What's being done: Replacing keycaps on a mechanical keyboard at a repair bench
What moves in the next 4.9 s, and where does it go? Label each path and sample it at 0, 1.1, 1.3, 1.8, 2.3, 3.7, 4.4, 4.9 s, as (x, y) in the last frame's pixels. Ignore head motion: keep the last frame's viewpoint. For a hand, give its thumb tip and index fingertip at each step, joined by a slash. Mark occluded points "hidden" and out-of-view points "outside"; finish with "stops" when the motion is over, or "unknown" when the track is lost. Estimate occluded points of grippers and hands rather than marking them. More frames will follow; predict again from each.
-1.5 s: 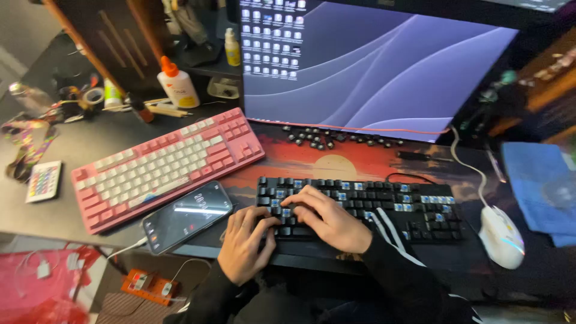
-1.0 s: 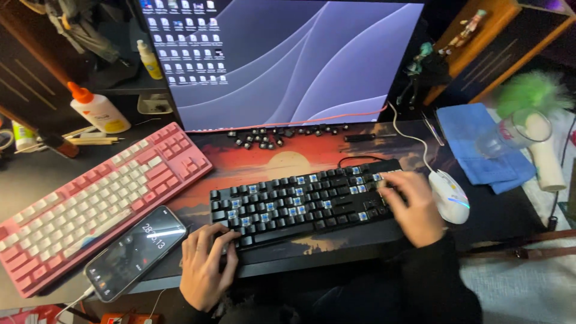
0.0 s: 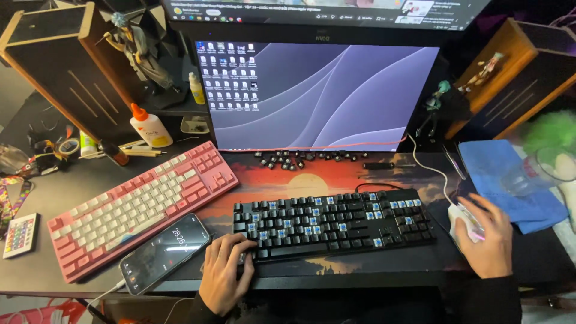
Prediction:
white gaming mouse: (465, 223) (472, 216) (468, 216) (475, 217) stops
black keycap: hidden hidden hidden hidden (312, 156) (405, 198) stops
right hand: (461, 219)/(461, 200) (468, 218)/(471, 199) (465, 219)/(464, 201) (385, 211)/(373, 190) (315, 162)/(314, 152) (406, 206)/(402, 198) (409, 202)/(406, 199) (408, 205)/(406, 202)

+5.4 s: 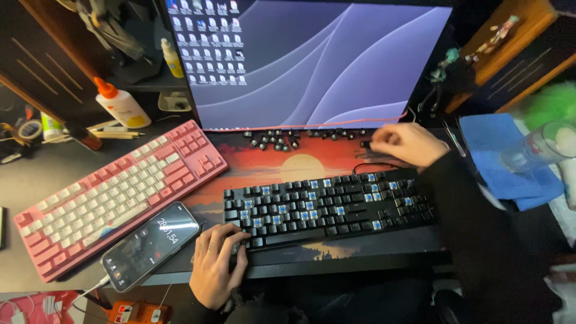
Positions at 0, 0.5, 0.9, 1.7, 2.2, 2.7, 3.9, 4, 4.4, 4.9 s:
black keycap: hidden hidden (414, 146) (389, 166) (379, 173) (380, 177) (375, 179) (374, 179) (374, 178) hidden
right hand: (373, 147)/(375, 143) (355, 132)/(365, 124) (422, 146)/(403, 141) (399, 169)/(389, 171) (378, 181)/(373, 174) (384, 181)/(375, 176) (381, 186)/(378, 178) (379, 186)/(377, 177) (377, 183)/(378, 176) (377, 181)/(374, 170)

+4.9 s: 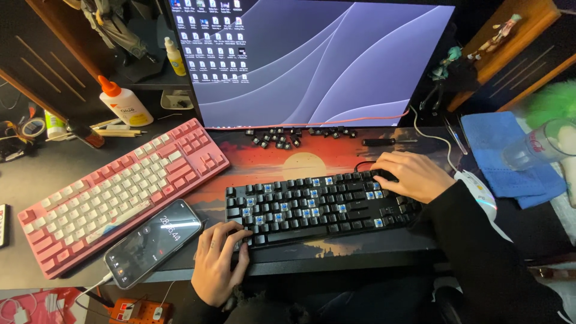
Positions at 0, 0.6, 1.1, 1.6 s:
white gaming mouse: (479, 194) (472, 192) (468, 190) (468, 192)
left hand: (243, 242)/(248, 233) (244, 245)/(248, 233) (276, 237)/(274, 217) (310, 243)/(297, 191)
right hand: (377, 179)/(375, 168) (394, 166)/(384, 154) (463, 189)/(471, 163) (461, 193)/(469, 171)

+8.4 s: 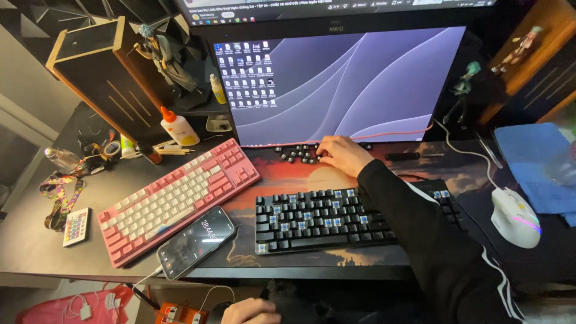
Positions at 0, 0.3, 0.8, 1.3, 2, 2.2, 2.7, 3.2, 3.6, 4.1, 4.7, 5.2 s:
black keycap: (322, 154) (324, 159) (328, 166) (330, 165) (305, 213) (307, 204) hidden hidden hidden hidden hidden hidden
black keycap: hidden hidden hidden hidden hidden hidden hidden (304, 167) (319, 189) (319, 181) (337, 190) hidden
left hand: (276, 316)/(279, 322) outside/(266, 315) outside outside outside/(268, 308) outside (244, 308)/(283, 312) (274, 230)/(278, 221) (281, 231)/(280, 211) (278, 227)/(273, 204) stops
right hand: (321, 159)/(320, 155) (329, 163)/(325, 161) (344, 161)/(325, 160) (328, 170)/(325, 168) (308, 216)/(305, 210) (305, 221)/(305, 211) (308, 177)/(313, 178) (306, 167)/(297, 162) (321, 196)/(308, 174) (324, 189)/(317, 181) (339, 194)/(337, 189) (320, 155)/(322, 154)

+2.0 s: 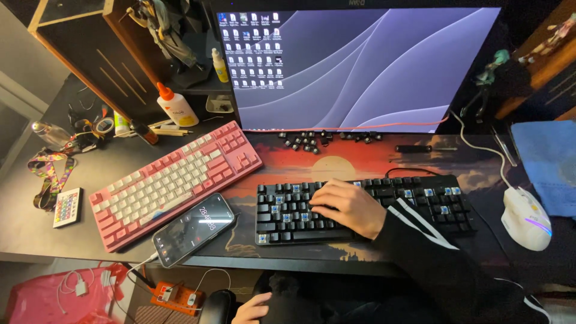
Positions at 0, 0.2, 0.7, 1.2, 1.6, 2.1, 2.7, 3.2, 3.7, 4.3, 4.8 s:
black keycap: hidden hidden hidden (313, 158) (329, 183) (328, 174) (345, 184) hidden hidden hidden hidden
black keycap: hidden hidden hidden hidden hidden hidden hidden hidden (325, 143) (377, 210) (375, 209)
left hand: (258, 315)/(267, 297) (257, 323)/(266, 318) (249, 312)/(289, 315) (279, 224)/(284, 214) (285, 224)/(285, 203) (283, 221)/(278, 196) (286, 221)/(280, 192) (285, 221)/(280, 192) (284, 221)/(279, 194) stops
right hand: (315, 211)/(311, 204) (311, 215)/(311, 204) (315, 168)/(321, 169) (315, 158)/(305, 152) (331, 191)/(317, 166) (333, 183)/(327, 174) (347, 188)/(345, 183) (329, 145)/(331, 144) (328, 146)/(326, 140) (376, 216)/(379, 206) (374, 216)/(377, 209)

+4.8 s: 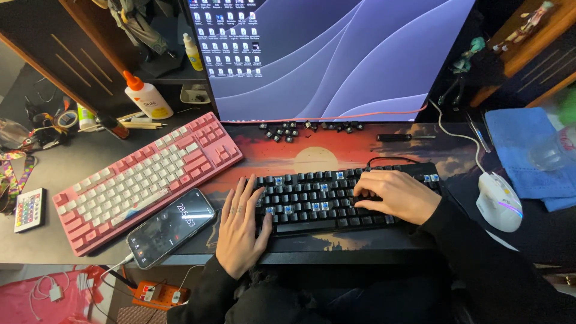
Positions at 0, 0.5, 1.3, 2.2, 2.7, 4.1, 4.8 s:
black keycap: hidden hidden hidden (343, 133) (347, 149) (330, 176) hidden
left hand: (269, 214)/(264, 189) (269, 215)/(266, 193) (267, 216)/(264, 195) outside/(273, 303) outside/(257, 311) (252, 252)/(250, 253) (259, 207)/(261, 210)
right hand: (357, 205)/(360, 198) (356, 208)/(362, 205) (358, 185)/(363, 186) (341, 133)/(341, 133) (352, 155)/(341, 143) (329, 193)/(327, 187) (293, 136)/(299, 130)

